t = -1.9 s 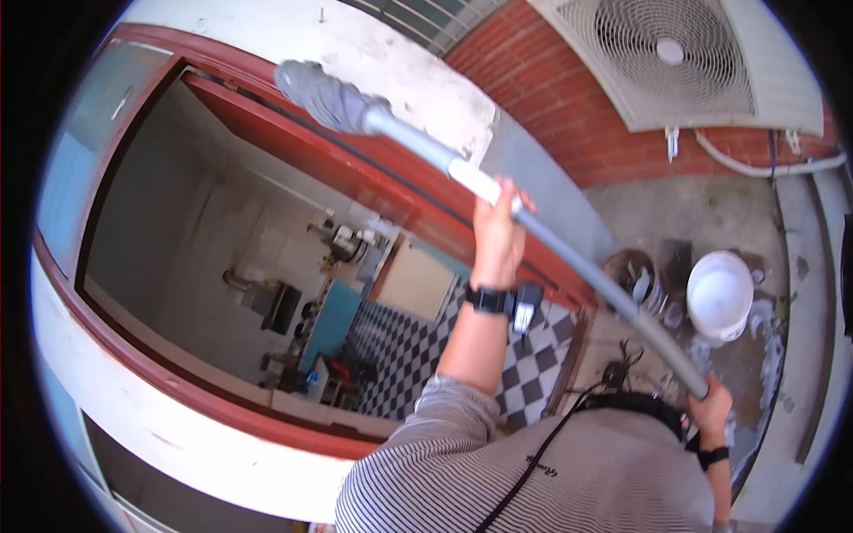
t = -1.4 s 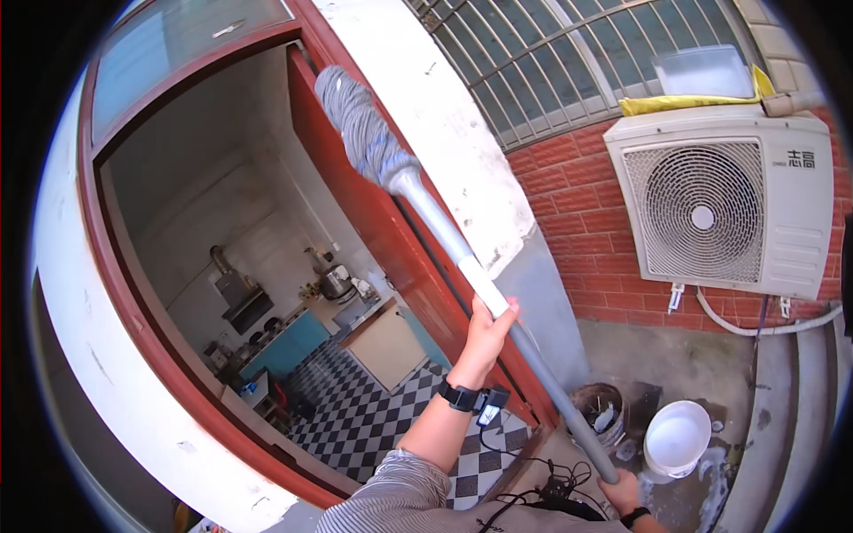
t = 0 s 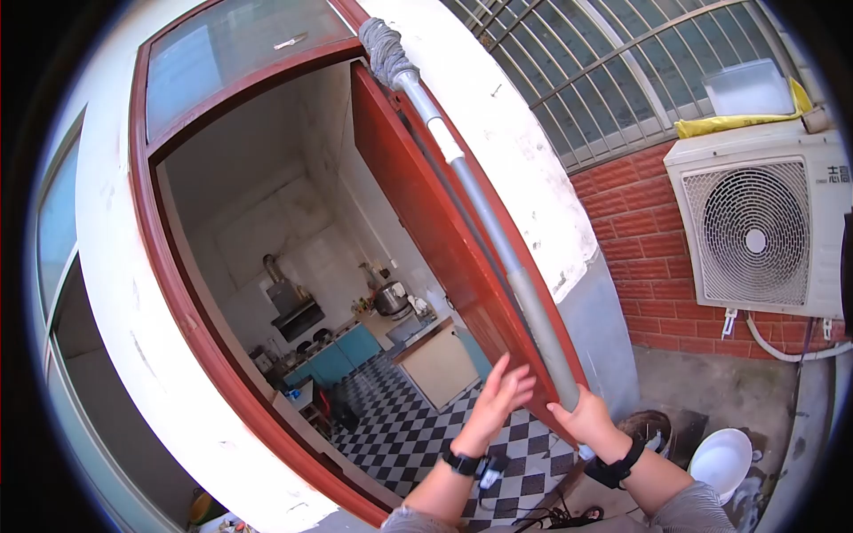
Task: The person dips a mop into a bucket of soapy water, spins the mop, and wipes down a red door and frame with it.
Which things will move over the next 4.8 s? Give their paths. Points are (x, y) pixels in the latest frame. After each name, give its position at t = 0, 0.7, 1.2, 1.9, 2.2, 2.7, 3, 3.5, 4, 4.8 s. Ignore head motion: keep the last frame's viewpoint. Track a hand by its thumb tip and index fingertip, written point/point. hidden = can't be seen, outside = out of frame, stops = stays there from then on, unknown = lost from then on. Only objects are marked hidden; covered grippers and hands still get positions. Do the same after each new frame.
grey twist mop: (448, 144) (421, 166) (491, 248) (465, 210) (534, 264) (590, 363) (613, 395) (634, 454) (596, 392) (629, 503)
left hand: (512, 376)/(506, 354) (530, 317)/(524, 318) (592, 381)/(585, 377) (564, 342)/(557, 333) (618, 410)/(615, 383) (584, 355)/(585, 344) (607, 390)/(609, 381) (633, 444)/(633, 448) (605, 388)/(598, 388) (629, 477)/(633, 486)
right hand: (551, 403)/(568, 392) (551, 446)/(559, 435) (602, 475)/(610, 472) (579, 446)/(586, 446) (639, 504)/(644, 505) outside outside outside outside unknown

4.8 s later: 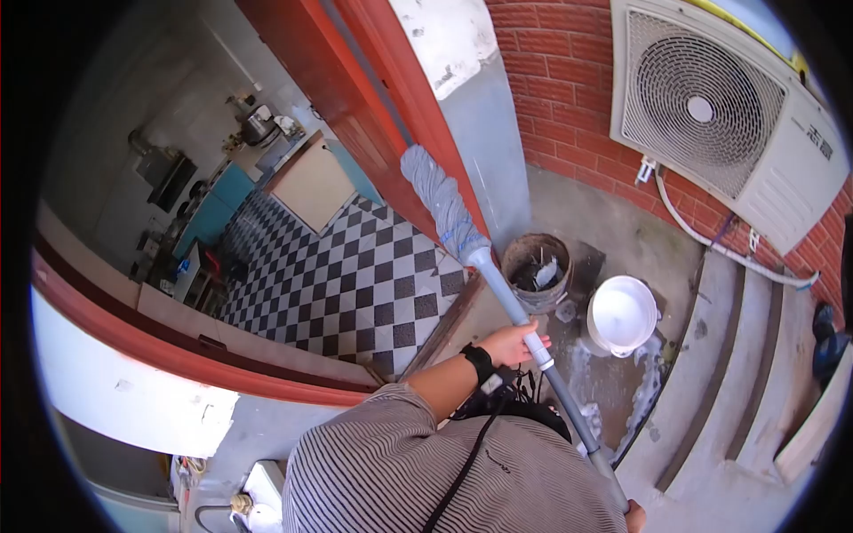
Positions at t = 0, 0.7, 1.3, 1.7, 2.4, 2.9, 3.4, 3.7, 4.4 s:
grey twist mop: (537, 348) (503, 293) (477, 92) (572, 294) (501, 53) hidden (490, 11) (563, 267) (561, 327)
left hand: (537, 320)/(541, 330) (511, 270)/(513, 271) (501, 84)/(497, 77) (587, 290)/(590, 287) (504, 196)/(492, 171) (397, 260)/(399, 244) (460, 214)/(477, 206) (519, 160)/(538, 162) (551, 297)/(548, 304)
right hand: (617, 506)/(624, 503) (593, 462)/(601, 461) (583, 373)/(591, 366) (639, 471)/(644, 472) (619, 329)/(628, 326) outside (620, 327)/(627, 317) (627, 463)/(635, 453) (671, 497)/(676, 496)

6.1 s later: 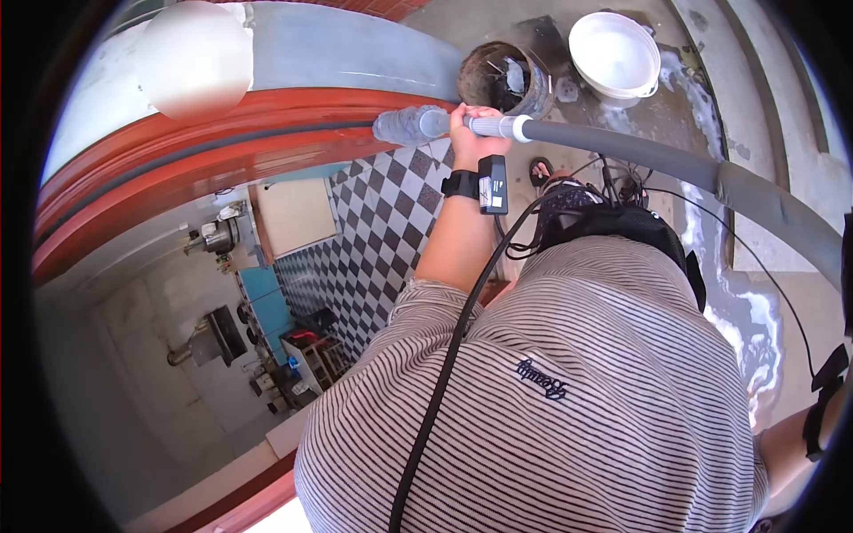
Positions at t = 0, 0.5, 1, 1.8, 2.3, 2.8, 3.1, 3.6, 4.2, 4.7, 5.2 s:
grey twist mop: hidden hidden hidden (497, 111) (528, 132) (519, 111) (493, 107) (520, 115) (597, 145) (573, 140) (595, 145)

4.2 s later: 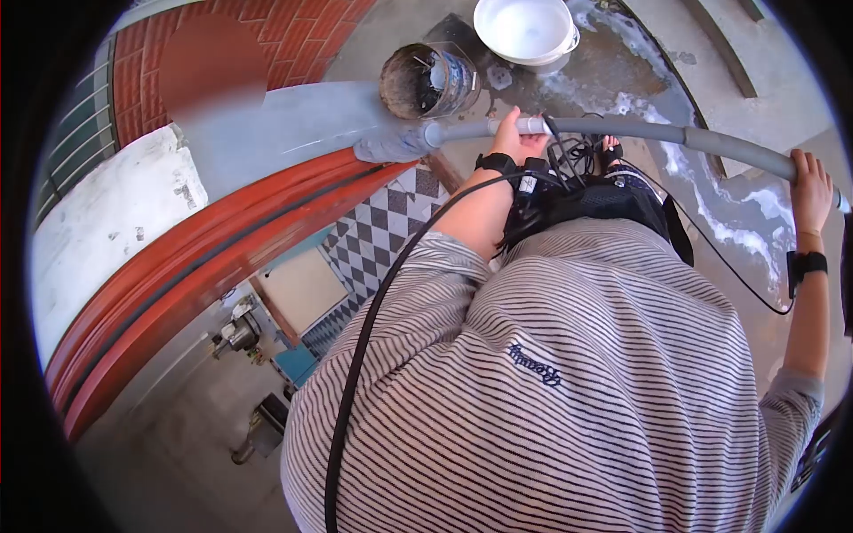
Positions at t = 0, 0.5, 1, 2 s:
grey twist mop: (532, 125) (505, 133) (528, 127) (471, 132)
left hand: (515, 103)/(529, 112) (498, 107)/(517, 112) (514, 108)/(532, 114) (436, 122)/(447, 123)
right hand: (801, 167)/(797, 150) (771, 158)/(768, 147) (804, 174)/(801, 160) (734, 151)/(735, 140)

